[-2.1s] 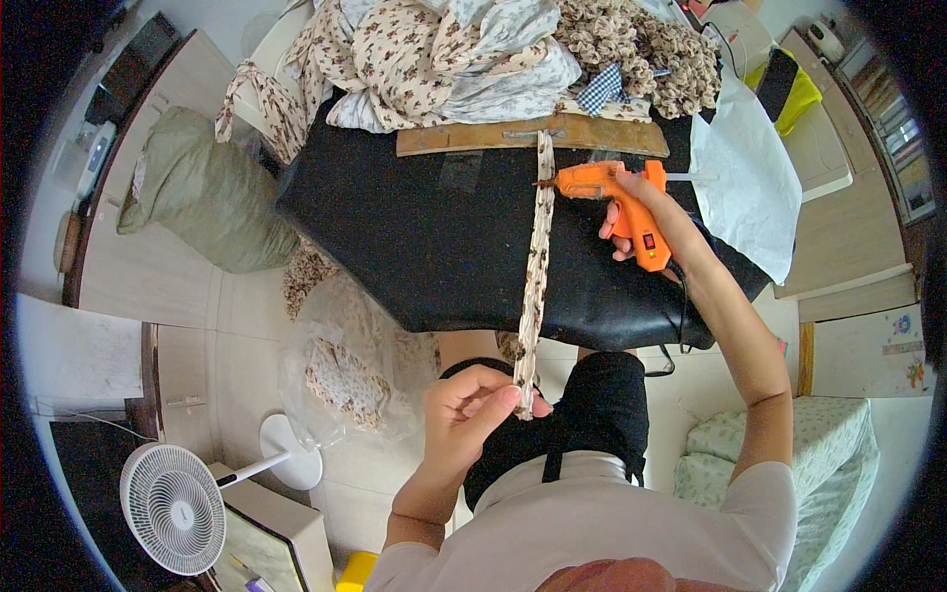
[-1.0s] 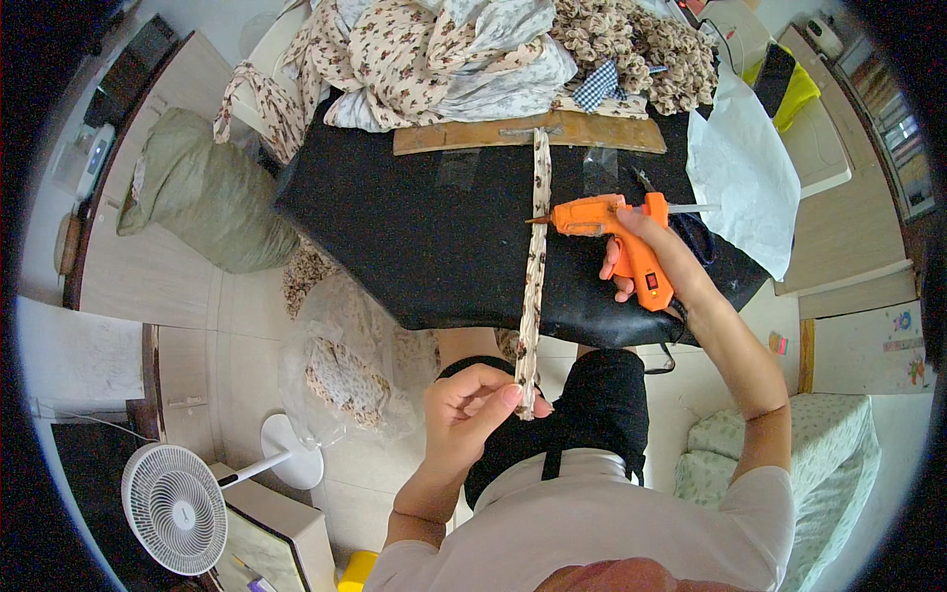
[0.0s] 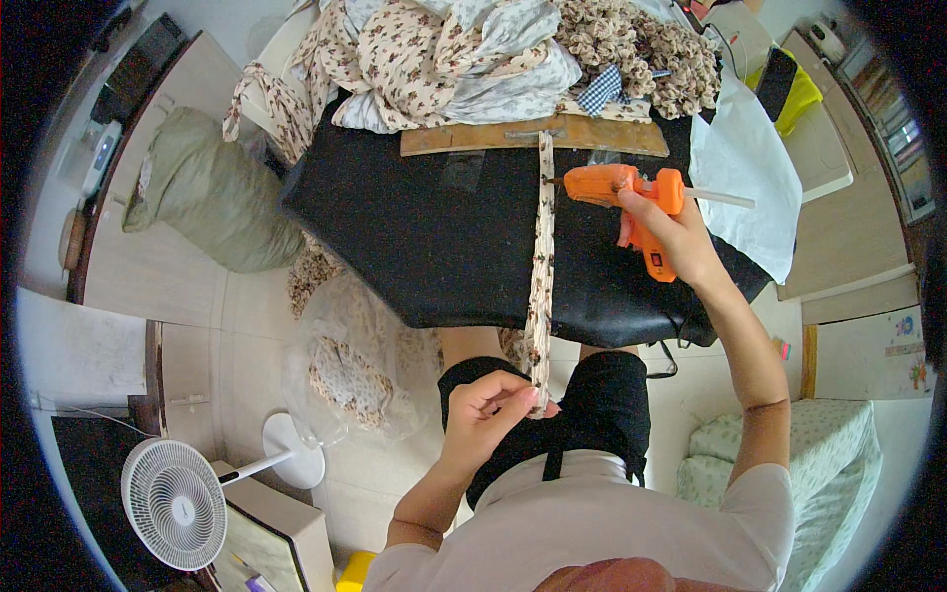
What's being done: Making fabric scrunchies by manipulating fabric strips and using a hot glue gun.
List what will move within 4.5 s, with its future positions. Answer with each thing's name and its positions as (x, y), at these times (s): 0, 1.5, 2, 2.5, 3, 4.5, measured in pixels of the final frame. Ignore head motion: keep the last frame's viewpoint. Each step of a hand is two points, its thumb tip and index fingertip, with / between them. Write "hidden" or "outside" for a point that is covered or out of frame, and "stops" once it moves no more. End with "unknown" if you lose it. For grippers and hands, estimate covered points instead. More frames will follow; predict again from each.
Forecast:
orange hot glue gun: (629, 200) (628, 197) (629, 166) (619, 184) (623, 211) (629, 268)
right hand: (625, 194)/(620, 207) (624, 183)/(619, 205) (628, 143)/(613, 163) (619, 158)/(605, 182) (625, 187)/(610, 215) (637, 243)/(624, 289)

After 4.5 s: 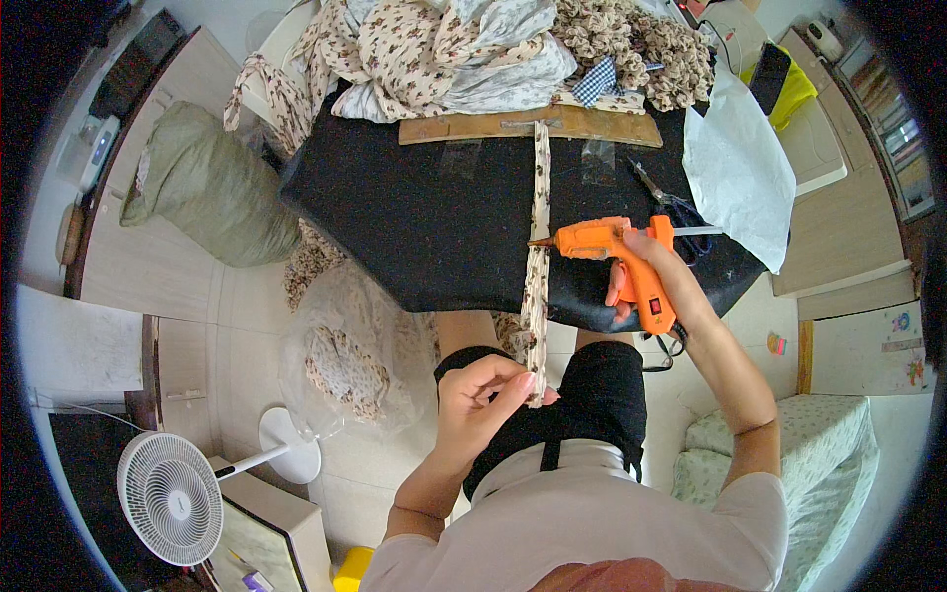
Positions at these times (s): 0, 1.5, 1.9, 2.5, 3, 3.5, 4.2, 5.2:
orange hot glue gun: (624, 252) (617, 320) (614, 336) (633, 317) (628, 307) (628, 344) (624, 328) (606, 334)
right hand: (632, 227)/(619, 273) (630, 301)/(606, 338) (627, 321)/(602, 355) (648, 313)/(623, 323) (640, 306)/(619, 318) (636, 348)/(622, 363) (631, 339)/(619, 341) (616, 330)/(594, 354)

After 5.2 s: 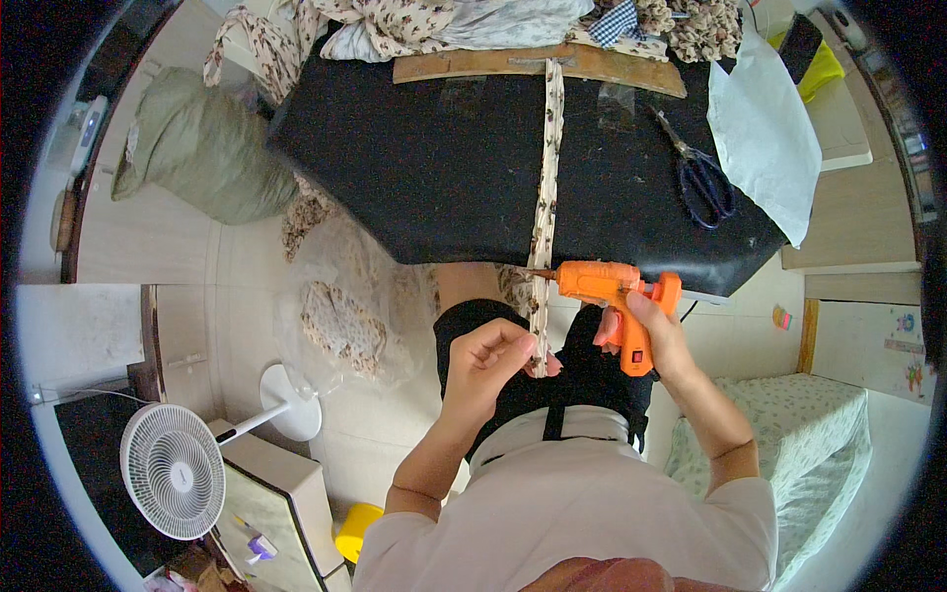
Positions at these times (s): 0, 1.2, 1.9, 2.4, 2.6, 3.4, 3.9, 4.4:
orange hot glue gun: (618, 295) (604, 321) (609, 353) (627, 338) (625, 359) (619, 316) (607, 329) (595, 310)
right hand: (630, 291)/(605, 316) (614, 322)/(589, 329) (619, 365)/(593, 364) (627, 361)/(617, 352) (632, 382)/(615, 365) (630, 333)/(601, 328) (623, 340)/(581, 330) (606, 318)/(574, 316)

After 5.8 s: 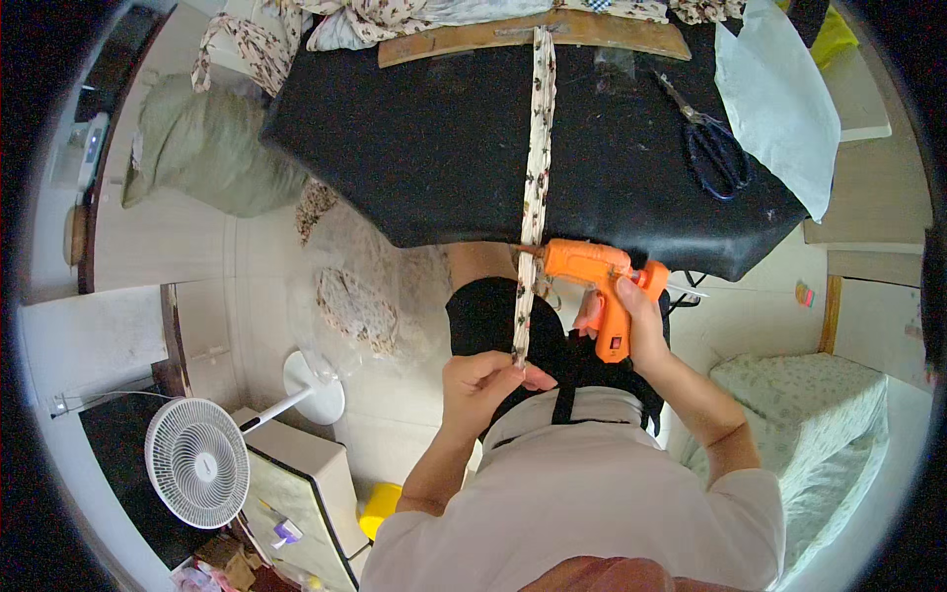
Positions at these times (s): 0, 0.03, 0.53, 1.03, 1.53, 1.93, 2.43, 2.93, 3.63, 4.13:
orange hot glue gun: (602, 277) (603, 274) (619, 292) (597, 337) (597, 344) (594, 334) (598, 361) (840, 127) (829, 135) (829, 135)
long floral fabric strip: (536, 186) (536, 186) (535, 180) (537, 185) (535, 179) (535, 139) stops
left hand: (521, 368)/(535, 375) (521, 369)/(534, 373) (517, 334)/(526, 332) (526, 339)/(539, 349) (518, 333)/(531, 341) (524, 319)/(536, 338) (437, 272)/(475, 275) (496, 271)/(513, 277) (523, 319)/(518, 332) (530, 321)/(530, 325)
right hand: (614, 286)/(581, 296) (615, 281)/(582, 293) (646, 294)/(605, 309) (611, 337)/(579, 334) (608, 350)/(583, 351) (597, 342)/(582, 344) (598, 368)/(591, 366) (835, 121)/(798, 108) outside outside

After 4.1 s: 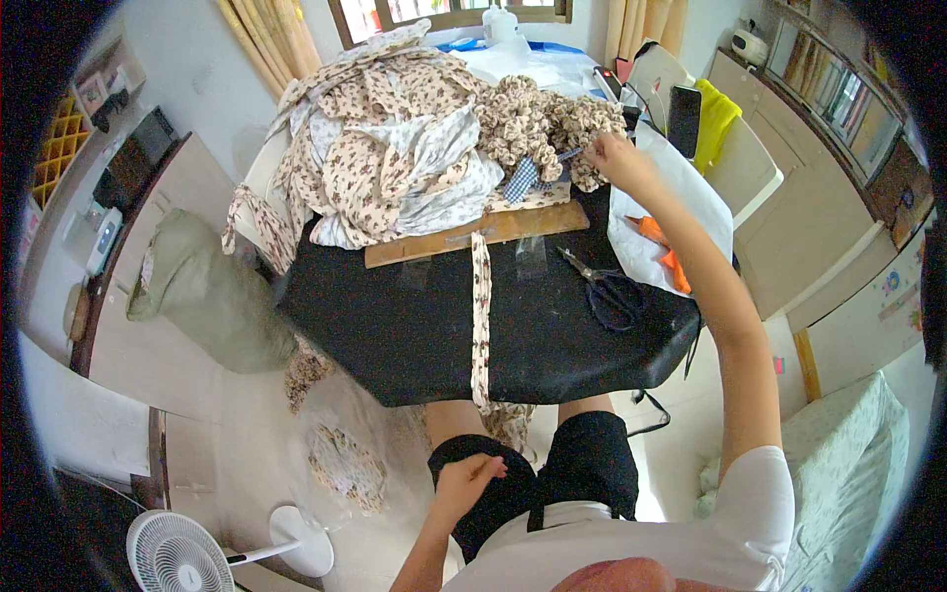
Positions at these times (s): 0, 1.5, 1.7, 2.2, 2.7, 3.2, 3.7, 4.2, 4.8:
floral scrunchie: hidden hidden hidden (547, 182) (549, 189) (522, 208) (471, 251) (507, 337) (524, 364)
narrow blue gingham strip: (571, 152) (578, 143) (534, 170) (532, 169) (529, 167) stops
left hand: (498, 462)/(499, 467) (470, 133)/(497, 105) (479, 148)/(506, 125) (538, 182)/(520, 184) (558, 198)/(536, 161) (511, 195)/(505, 195) (450, 237)/(454, 230) (467, 328)/(471, 326) (482, 342)/(489, 329)
right hand: (593, 152)/(600, 148) (567, 149)/(566, 155) (545, 174)/(537, 161) (580, 178)/(580, 158) (586, 179)/(578, 156) (538, 197)/(542, 180) (526, 178)/(537, 162) (541, 323)/(553, 316) (571, 360)/(571, 326)

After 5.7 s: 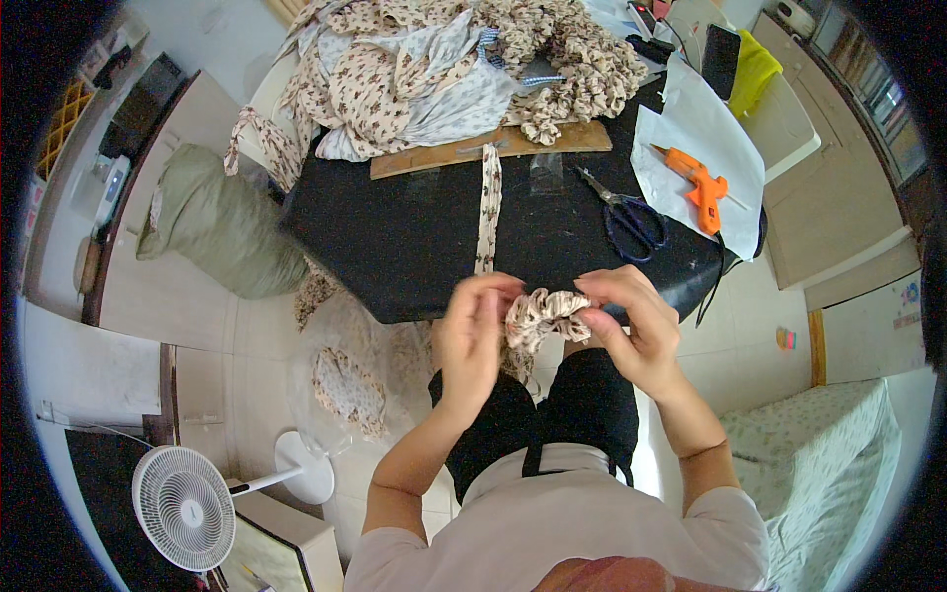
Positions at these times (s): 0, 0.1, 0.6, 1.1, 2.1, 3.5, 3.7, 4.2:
floral scrunchie: (547, 317) (547, 329) (564, 346) (575, 354) (544, 378) (576, 326) (575, 325) (584, 320)
large floral fabric piece: (397, 16) (397, 16) (397, 16) hidden hidden outside (277, 45) (199, 293)
left hand: (492, 292)/(506, 279) (510, 299)/(517, 265) (555, 335)/(552, 306) (586, 331)/(578, 313) (537, 369)/(531, 345) outside unknown
right hand: (584, 310)/(591, 291) (580, 325)/(594, 298) (599, 305)/(645, 299) (577, 292)/(575, 268) (574, 365)/(578, 352) (577, 314)/(586, 306) (580, 308)/(587, 301) (591, 300)/(595, 296)

